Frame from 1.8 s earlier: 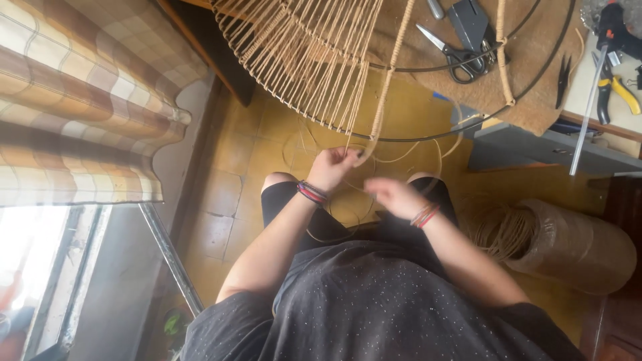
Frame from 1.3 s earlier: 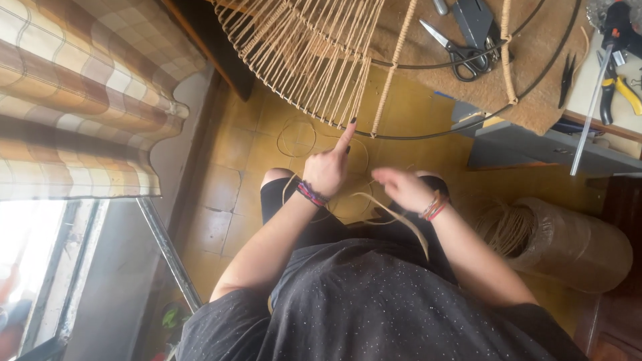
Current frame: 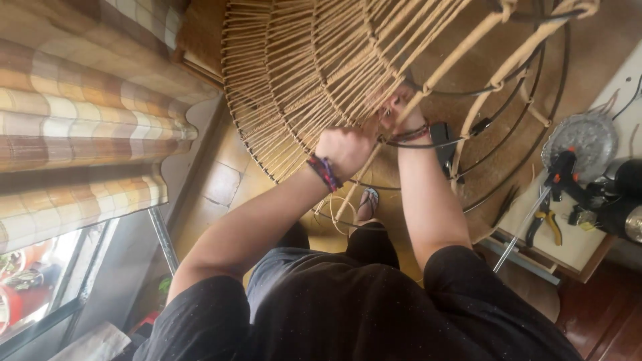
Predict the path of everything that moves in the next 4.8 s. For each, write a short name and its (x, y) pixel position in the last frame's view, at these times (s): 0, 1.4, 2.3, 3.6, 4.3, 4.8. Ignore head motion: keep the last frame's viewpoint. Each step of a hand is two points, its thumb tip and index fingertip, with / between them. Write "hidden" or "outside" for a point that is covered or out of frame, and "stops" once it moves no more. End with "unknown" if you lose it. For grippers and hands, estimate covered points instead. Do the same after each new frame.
tan weaving cord: (383, 112) (329, 227) (334, 222) (317, 240) (326, 217) (312, 237)
left hand: (366, 138)/(367, 147) (336, 206)/(330, 208) (331, 212)/(323, 215) (328, 204)/(332, 216) (331, 209)/(326, 208) (324, 203)/(330, 213)
right hand: (385, 91)/(391, 88) (329, 242)/(328, 242) (335, 240)/(330, 244) (323, 253)/(320, 254) (329, 231)/(323, 242) (324, 252)/(320, 254)

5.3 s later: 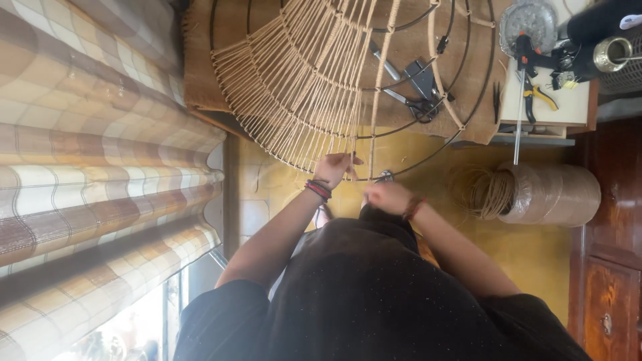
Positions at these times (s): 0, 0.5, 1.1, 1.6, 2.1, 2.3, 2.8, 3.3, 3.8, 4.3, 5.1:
tan weaving cord: (359, 180) (358, 175) (355, 190) (346, 157) (359, 117) (363, 105) (363, 101) (365, 90) (381, 8) (392, 10) (377, 131)
left hand: (354, 154)/(357, 161) (353, 156)/(357, 160) (349, 157)/(354, 162) (340, 159)/(342, 134) (373, 129)/(363, 126) (377, 134)/(365, 125) (378, 146)/(364, 120) (376, 106)/(368, 98) (378, 13)/(382, 15) outside/(383, 5) (353, 133)/(354, 125)
right hand: (365, 190)/(365, 191) (371, 180)/(369, 181) (373, 193)/(365, 191) (388, 183)/(376, 182) (384, 73)/(378, 76) (369, 85)/(365, 91) (360, 87)/(357, 90) (358, 77)/(353, 79) outside/(377, 1) (399, 14)/(403, 10) (384, 151)/(383, 153)

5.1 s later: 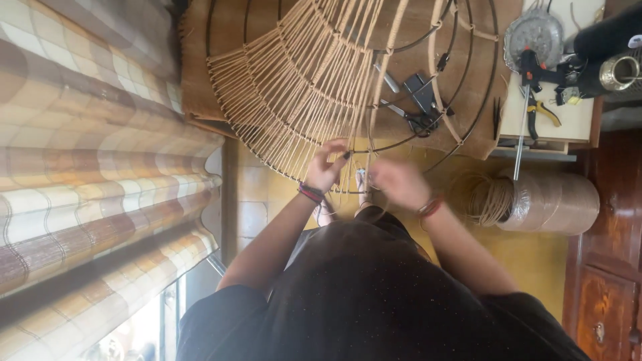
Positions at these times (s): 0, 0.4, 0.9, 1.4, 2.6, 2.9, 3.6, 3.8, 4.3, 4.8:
tan weaving cord: (367, 155) (375, 150) (392, 131) (397, 132) (390, 145) (363, 165) (359, 191) (400, 135) (362, 179) (397, 115)
left hand: (343, 156)/(345, 147) (353, 166)/(344, 164) (343, 172)/(331, 161) (346, 171)/(338, 165) (346, 168)/(340, 166) (356, 174)/(344, 172) (351, 167)/(358, 173) (349, 174)/(341, 165) (349, 169)/(352, 166) (336, 159)/(333, 165)
right hand: (373, 177)/(372, 178) (389, 148)/(369, 142) (385, 158)/(371, 153) (399, 147)/(383, 146) (400, 155)/(384, 146) (383, 167)/(372, 163) (369, 203)/(367, 206) (395, 162)/(381, 154) (378, 187)/(375, 185) (398, 100)/(405, 93)

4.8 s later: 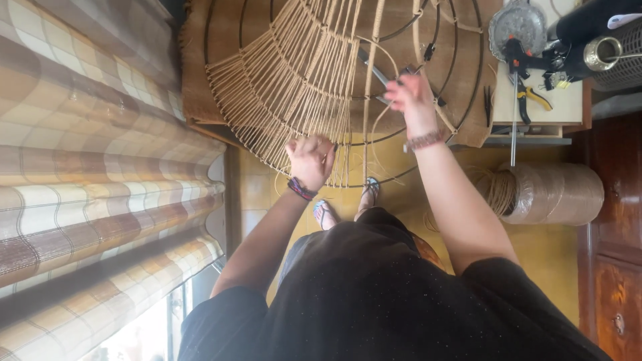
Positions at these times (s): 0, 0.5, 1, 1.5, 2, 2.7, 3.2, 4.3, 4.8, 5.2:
tan weaving cord: (389, 100) (352, 152) (359, 85) (366, 70) (363, 34) (365, 18) outside outside (426, 24) (367, 100)
left hand: (333, 147)/(331, 154) (343, 122)/(338, 105) (334, 109)/(341, 84) (338, 119)/(349, 83) (366, 88)/(361, 60) (369, 98)/(371, 93) outside outside (402, 109)/(397, 120) (356, 93)/(359, 80)
right hand: (389, 86)/(395, 79) (372, 187)/(375, 193) (361, 72)/(354, 82) (382, 83)/(379, 72) (372, 9)/(363, 15) (376, 2)/(359, 0) outside (385, 12)/(379, 12) outside/(416, 9) (379, 137)/(376, 133)

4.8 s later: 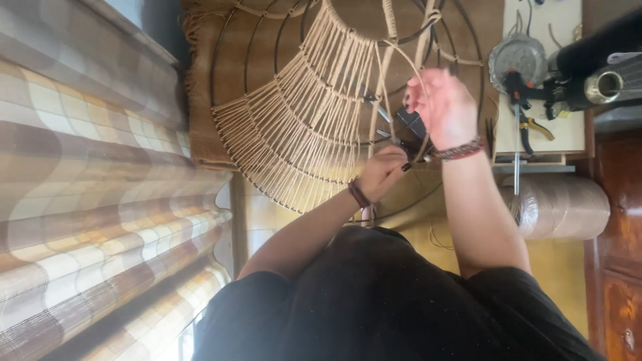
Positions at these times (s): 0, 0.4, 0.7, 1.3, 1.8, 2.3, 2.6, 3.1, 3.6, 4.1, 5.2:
tan weaving cord: (421, 90) (366, 156) (402, 130) (368, 163) (370, 182) (370, 139) (365, 150) (371, 149) (387, 149) (366, 175) (405, 128)
left hand: (400, 162)/(395, 171) (355, 152)/(357, 140) (364, 152)/(357, 152) (359, 157)/(366, 154) (364, 158)/(376, 164) (357, 156)/(362, 159) (356, 154)/(363, 159) (359, 158)/(358, 156) (361, 159)/(368, 160) (356, 161)/(369, 167) (358, 163)/(351, 151)
right hand: (433, 75)/(411, 81) (378, 189)/(375, 184) (380, 166)/(370, 149) (391, 187)/(386, 194) (382, 214)/(385, 222) (385, 139)/(385, 129) (371, 140)/(375, 143) (382, 163)/(378, 167) (383, 206)/(383, 209) (388, 217)/(392, 220) (409, 162)/(393, 161)

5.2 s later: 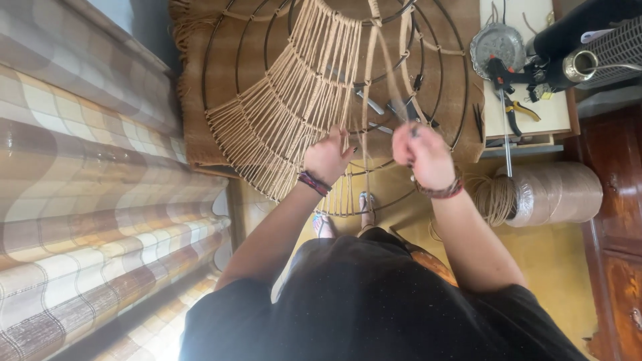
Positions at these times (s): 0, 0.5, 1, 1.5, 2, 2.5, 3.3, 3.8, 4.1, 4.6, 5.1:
tan weaving cord: (396, 110) (379, 112) (396, 100) (368, 122) (365, 104) (359, 48) (362, 50) (377, 89) (370, 92) (362, 52) (374, 46)
left hand: (355, 150)/(347, 139) (337, 140)/(343, 148) (338, 104)/(334, 101) (346, 78)/(358, 89) (353, 80)/(362, 84) (346, 82)/(353, 81) (356, 82)/(350, 65) (364, 56)/(370, 32) (361, 90)/(362, 69) (356, 95)/(362, 58) (376, 29)/(362, 30)
right hand: (404, 141)/(388, 143) (399, 81)/(377, 74) (392, 135)/(377, 130) (382, 159)/(384, 164) (381, 120)/(376, 116) (398, 10)/(387, 8) (378, 17)/(366, 14) (380, 17)/(374, 7) (376, 17)/(372, 10) (407, 39)/(394, 42) (360, 38)/(361, 45)

